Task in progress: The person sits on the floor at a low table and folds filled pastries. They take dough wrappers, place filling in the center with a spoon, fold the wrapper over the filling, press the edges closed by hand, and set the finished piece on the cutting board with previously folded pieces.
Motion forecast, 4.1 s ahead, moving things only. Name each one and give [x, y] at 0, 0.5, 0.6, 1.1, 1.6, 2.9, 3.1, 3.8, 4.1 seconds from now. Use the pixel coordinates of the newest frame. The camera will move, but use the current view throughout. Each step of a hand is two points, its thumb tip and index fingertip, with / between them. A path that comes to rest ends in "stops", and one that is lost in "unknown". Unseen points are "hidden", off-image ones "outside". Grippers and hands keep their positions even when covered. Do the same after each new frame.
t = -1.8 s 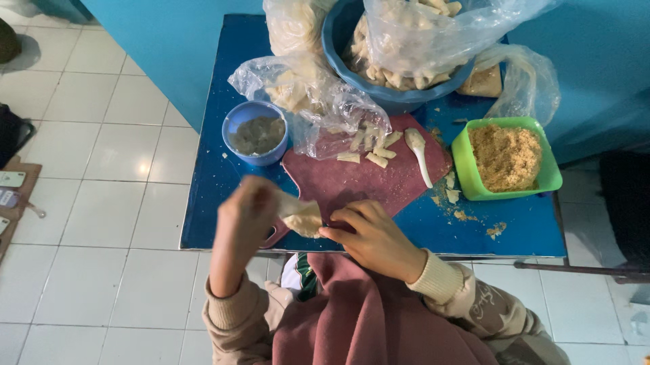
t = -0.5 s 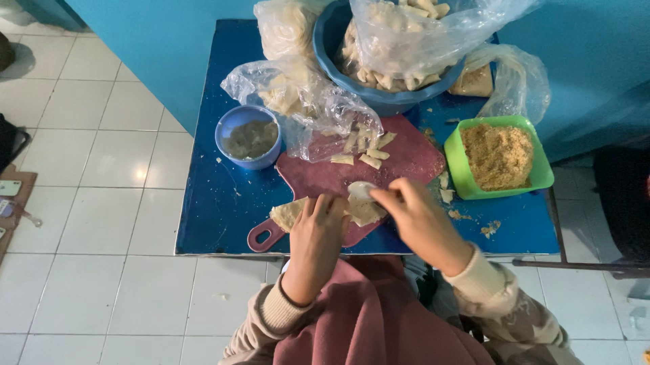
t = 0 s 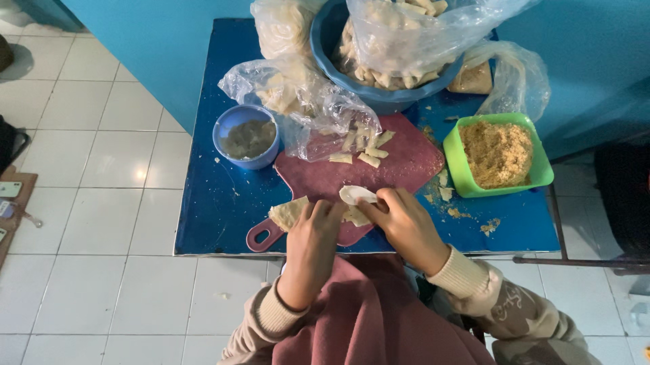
white plastic spoon: [363, 196] [361, 187] [363, 184] [365, 191] [415, 135] [407, 156] stops
left hand: [333, 226]/[343, 207] [341, 236]/[350, 214] [341, 239]/[351, 217] [348, 242]/[361, 214] [354, 244]/[361, 216] [336, 230]/[358, 215] [329, 228]/[350, 208] [338, 216]/[333, 211] [340, 215]/[335, 212]
right hand: [377, 217]/[357, 199] [377, 210]/[361, 189] [379, 207]/[363, 187] [385, 211]/[371, 195] [427, 161]/[420, 147] [478, 161]/[480, 157] [486, 157]/[490, 153] [359, 215]/[361, 205] [359, 219]/[354, 207]

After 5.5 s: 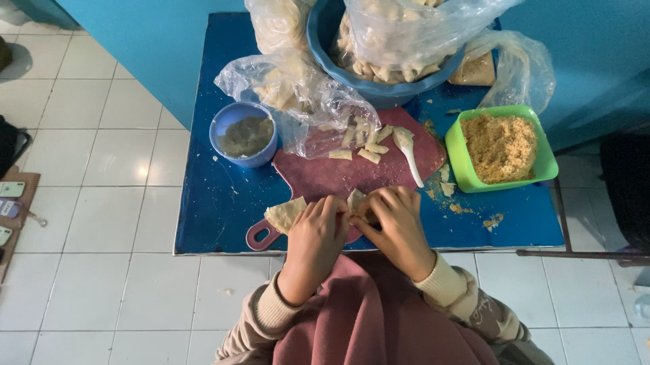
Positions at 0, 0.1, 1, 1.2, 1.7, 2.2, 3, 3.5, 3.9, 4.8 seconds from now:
left hand: [346, 213]/[341, 209] [347, 213]/[342, 210] [349, 221]/[355, 212] [349, 227]/[359, 208] [351, 224]/[359, 207] [355, 218]/[351, 212] [347, 231]/[349, 218] [359, 221]/[351, 209] [353, 207]/[351, 204] [351, 205]/[352, 199]
right hand: [352, 224]/[366, 209] [352, 224]/[363, 209] [379, 214]/[381, 199] [377, 216]/[381, 206] [371, 208]/[373, 199] [365, 214]/[366, 205] [368, 227]/[360, 209] [365, 215]/[363, 207] [365, 211]/[365, 202] [366, 209]/[367, 201]

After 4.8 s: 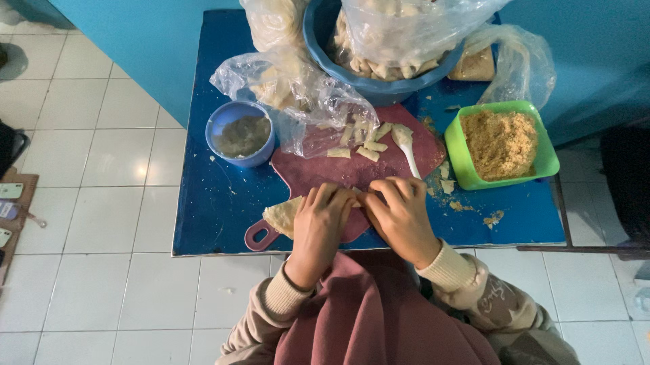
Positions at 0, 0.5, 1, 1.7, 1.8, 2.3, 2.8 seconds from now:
stack of triangular dough wrappers: [283, 216] [283, 216] [288, 216] [294, 215] [294, 215] [296, 215] [299, 220]
left hand: [351, 203]/[351, 197] [343, 211]/[350, 190] [312, 207]/[319, 185] [318, 237]/[313, 227] [318, 238]/[313, 226] [314, 235]/[311, 227] [291, 212]/[288, 208]
right hand: [365, 207]/[367, 199] [367, 206]/[360, 192] [360, 196]/[356, 180] [370, 182]/[363, 166] [349, 214]/[338, 202] [336, 240]/[323, 230] [337, 242]/[318, 233]

